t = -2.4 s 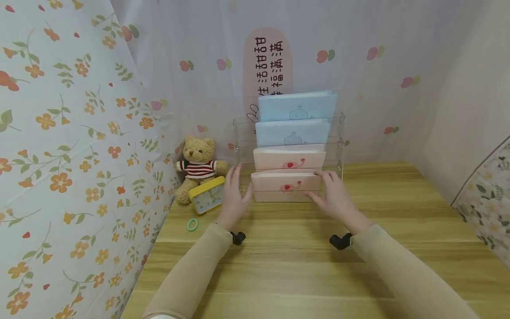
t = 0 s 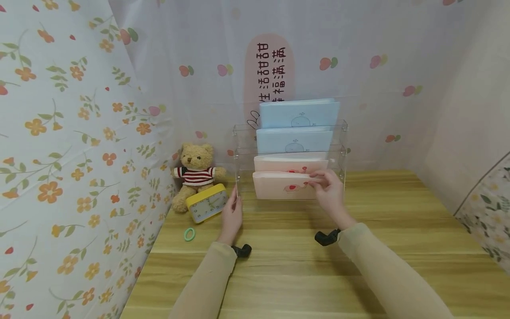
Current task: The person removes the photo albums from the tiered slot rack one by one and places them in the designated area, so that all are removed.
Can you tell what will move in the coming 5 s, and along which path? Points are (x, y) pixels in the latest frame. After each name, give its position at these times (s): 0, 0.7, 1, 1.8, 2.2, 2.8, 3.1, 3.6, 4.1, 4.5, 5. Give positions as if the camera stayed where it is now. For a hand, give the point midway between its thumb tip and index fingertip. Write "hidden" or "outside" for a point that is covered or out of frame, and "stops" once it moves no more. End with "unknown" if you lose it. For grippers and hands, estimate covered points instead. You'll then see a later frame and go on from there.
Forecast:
pink elephant photo album: (287, 186) (289, 217) (292, 221) (292, 240) (293, 248) stops
right hand: (312, 180) (314, 202) (315, 207) (311, 220) (311, 229) (311, 233) (311, 233) (311, 234) (313, 229) (327, 181) (320, 157)

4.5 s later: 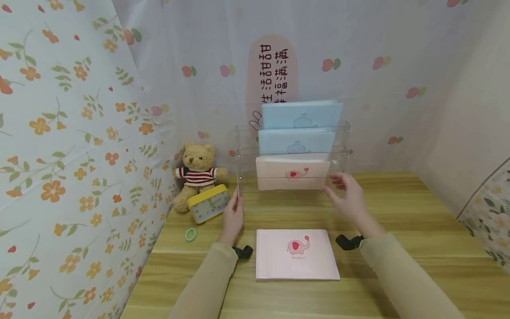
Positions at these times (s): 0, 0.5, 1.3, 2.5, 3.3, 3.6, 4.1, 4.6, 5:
pink elephant photo album: (292, 174) (292, 174) (292, 173) (336, 166) (386, 178) (395, 180) (385, 185) (374, 188) (366, 190)
right hand: (329, 183) (322, 158) (307, 164) (370, 162) (428, 192) (432, 195) (415, 196) (404, 192) (399, 190)

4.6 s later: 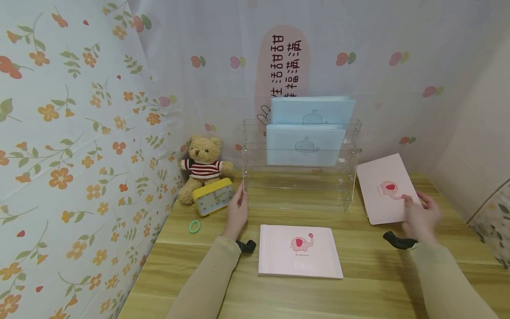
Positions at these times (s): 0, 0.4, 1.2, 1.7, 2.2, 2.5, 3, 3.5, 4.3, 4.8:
pink elephant photo album: (387, 190) (380, 192) (381, 196) (390, 199) (387, 206) stops
right hand: (414, 194) (408, 192) (402, 200) (400, 204) (398, 207) (399, 207) (401, 197) (360, 151) (336, 128) (325, 131)

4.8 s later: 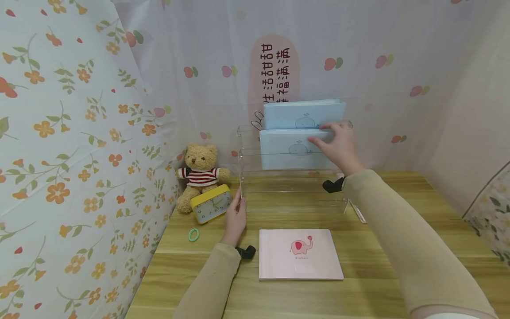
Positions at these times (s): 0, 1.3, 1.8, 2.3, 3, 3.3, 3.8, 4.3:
pink elephant photo album: (300, 253) (300, 253) (300, 253) (300, 253) (300, 253) (300, 253) (298, 260) (297, 272)
blue whale photo album: (298, 150) (296, 139) (303, 139) (299, 178) (300, 205) (301, 209) (300, 213) (299, 222)
right hand: (318, 134) (316, 128) (329, 130) (322, 166) (317, 191) (317, 195) (316, 198) (315, 205)

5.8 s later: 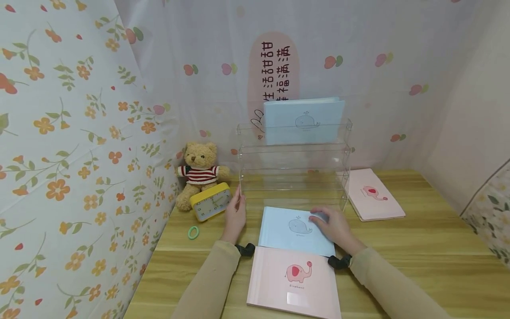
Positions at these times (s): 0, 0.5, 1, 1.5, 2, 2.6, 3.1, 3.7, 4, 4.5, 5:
blue whale photo album: (304, 122) (304, 122) (304, 122) (304, 122) (304, 122) (304, 122) (300, 122) (301, 122) (302, 121) (307, 105) (328, 157)
right hand: (314, 216) (315, 217) (317, 217) (323, 206) (337, 140) (334, 101) (323, 101) (324, 107) (326, 105) (343, 98) (362, 147)

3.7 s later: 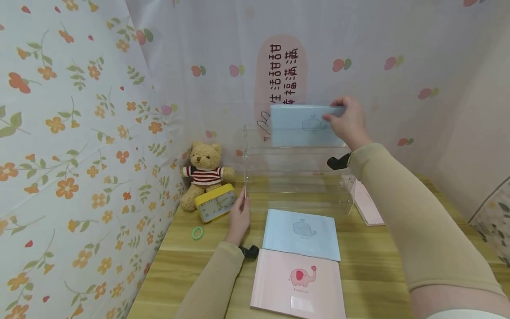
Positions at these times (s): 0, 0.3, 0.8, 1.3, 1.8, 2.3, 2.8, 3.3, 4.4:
blue whale photo album: (309, 126) (310, 125) (319, 109) (336, 161) (363, 204) (381, 229) (387, 242) (392, 250) (394, 263)
right hand: (331, 110) (333, 108) (351, 102) (369, 151) (391, 190) (407, 213) (409, 222) (409, 227) (402, 241)

